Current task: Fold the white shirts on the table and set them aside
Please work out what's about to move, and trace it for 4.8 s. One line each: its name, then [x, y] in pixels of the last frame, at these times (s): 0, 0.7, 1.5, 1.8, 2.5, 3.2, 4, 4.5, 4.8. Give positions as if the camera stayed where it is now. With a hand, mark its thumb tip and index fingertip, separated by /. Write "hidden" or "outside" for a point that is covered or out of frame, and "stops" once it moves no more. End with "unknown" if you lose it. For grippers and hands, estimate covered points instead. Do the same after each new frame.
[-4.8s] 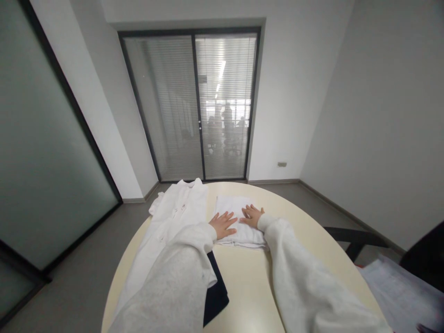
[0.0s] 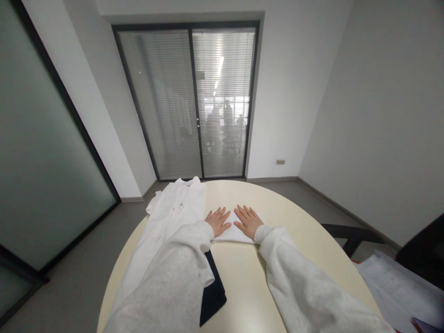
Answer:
folded white shirt: [233, 228] [233, 228] [236, 227] [237, 225] [247, 216] [278, 212] [297, 218] stops
white collared shirt: [168, 222] [168, 222] [168, 222] [168, 222] [168, 222] [168, 222] [168, 222] [181, 246] [184, 247]
right hand: [236, 222]/[236, 210] [236, 223]/[237, 211] [239, 219]/[248, 208] [242, 216]/[249, 204] [238, 221]/[240, 209] [266, 212]/[266, 204] [218, 219]/[217, 213] [185, 243]/[186, 237] [196, 236]/[196, 232]

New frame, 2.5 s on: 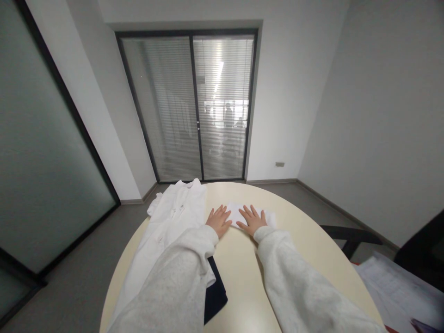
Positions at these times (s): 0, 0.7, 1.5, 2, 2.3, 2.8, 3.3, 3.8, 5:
folded white shirt: [248, 217] [278, 214] [298, 220] stops
white collared shirt: [170, 226] [170, 226] [170, 226] [182, 247] [185, 247] [186, 248] [178, 251] [195, 235] [219, 242]
left hand: [231, 221]/[231, 212] [198, 190]/[200, 191] [179, 205]/[169, 204] [172, 207]/[169, 204] [173, 194]/[172, 195] [168, 195]/[168, 191] unknown
right hand: [238, 223]/[241, 211] [266, 214]/[266, 206] [219, 220]/[218, 215] [187, 244]/[187, 239] [198, 237]/[197, 234] [191, 224]/[195, 225] [183, 226]/[187, 223] [236, 211]/[239, 215] [232, 251]/[225, 233]

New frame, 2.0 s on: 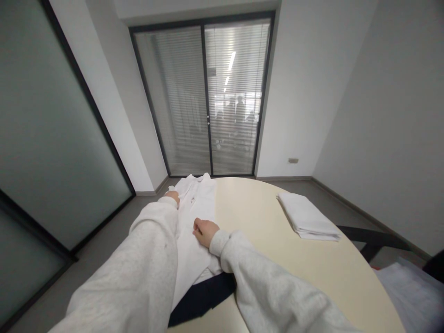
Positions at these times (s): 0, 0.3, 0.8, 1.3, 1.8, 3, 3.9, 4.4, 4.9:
white collared shirt: [190, 236] [193, 236] [193, 237] [186, 239] [203, 226] [225, 234] [233, 243] stops
rumpled white shirt: hidden hidden hidden hidden hidden [179, 194] [165, 251] [178, 254] [175, 233]
left hand: [181, 198]/[178, 195] [182, 186]/[182, 188] [177, 187]/[177, 183] unknown
right hand: [194, 234]/[195, 228] [204, 227]/[204, 225] [199, 215]/[203, 216] [191, 217]/[195, 214] [243, 206]/[247, 209] [238, 243]/[231, 226] [252, 247]/[243, 230] stops

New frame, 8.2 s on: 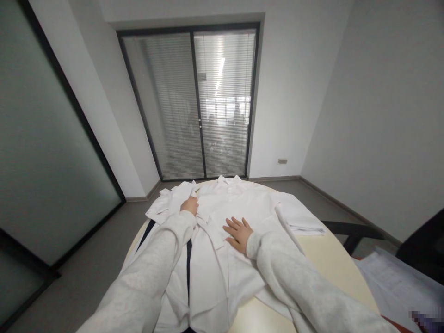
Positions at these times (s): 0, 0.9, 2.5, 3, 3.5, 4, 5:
left hand: [197, 205]/[196, 203] [201, 213]/[207, 210] [216, 245]/[215, 243] [265, 310]/[270, 291] [269, 290]/[274, 294] [196, 220]/[197, 209] [181, 221]/[168, 222]
right hand: [228, 240]/[224, 227] [235, 244]/[226, 229] [241, 246]/[234, 232] [234, 227]/[234, 225] [236, 223]/[236, 222] [242, 243]/[234, 228] [232, 292]/[218, 288]

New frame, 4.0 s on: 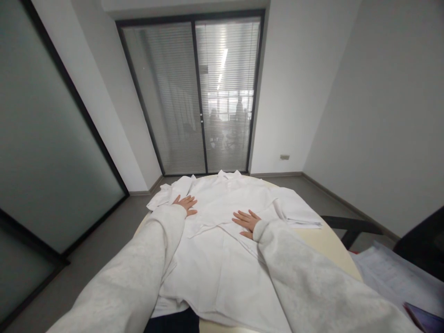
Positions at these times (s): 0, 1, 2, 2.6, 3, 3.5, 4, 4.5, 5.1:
left hand: [196, 212]/[197, 202] [181, 213]/[169, 213] [196, 202]/[193, 196] [191, 197]/[186, 195] [190, 199]/[188, 195] [202, 197]/[203, 191] [219, 208]/[222, 202] [193, 217]/[188, 213] [190, 216]/[183, 218]
right hand: [240, 234]/[232, 220] [228, 278]/[216, 274] [249, 210]/[249, 201] [257, 202]/[258, 196] [250, 207]/[250, 199] [248, 208]/[250, 199] unknown

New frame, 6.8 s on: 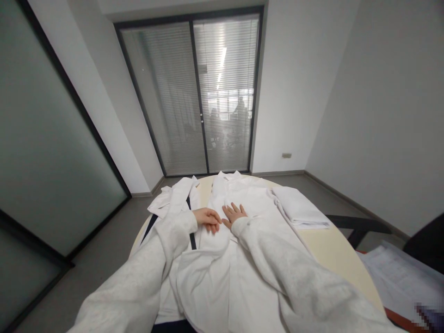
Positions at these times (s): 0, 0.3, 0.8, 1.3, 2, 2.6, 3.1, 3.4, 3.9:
white collared shirt: [234, 240] [235, 239] [238, 231] [240, 233] [241, 232] [242, 232] [242, 231] [243, 234] [241, 237]
left hand: [219, 223]/[220, 224] [212, 216]/[213, 214] [214, 217]/[219, 210] [217, 226]/[215, 223] [216, 226]/[214, 223] [217, 225]/[214, 223] [216, 226]/[214, 223] [217, 227]/[214, 223] [214, 219]/[218, 210]
right hand: [222, 220]/[223, 207] [224, 216]/[224, 204] [224, 217]/[222, 206] [224, 228]/[219, 218] [225, 249]/[233, 264] [211, 280]/[208, 271] unknown

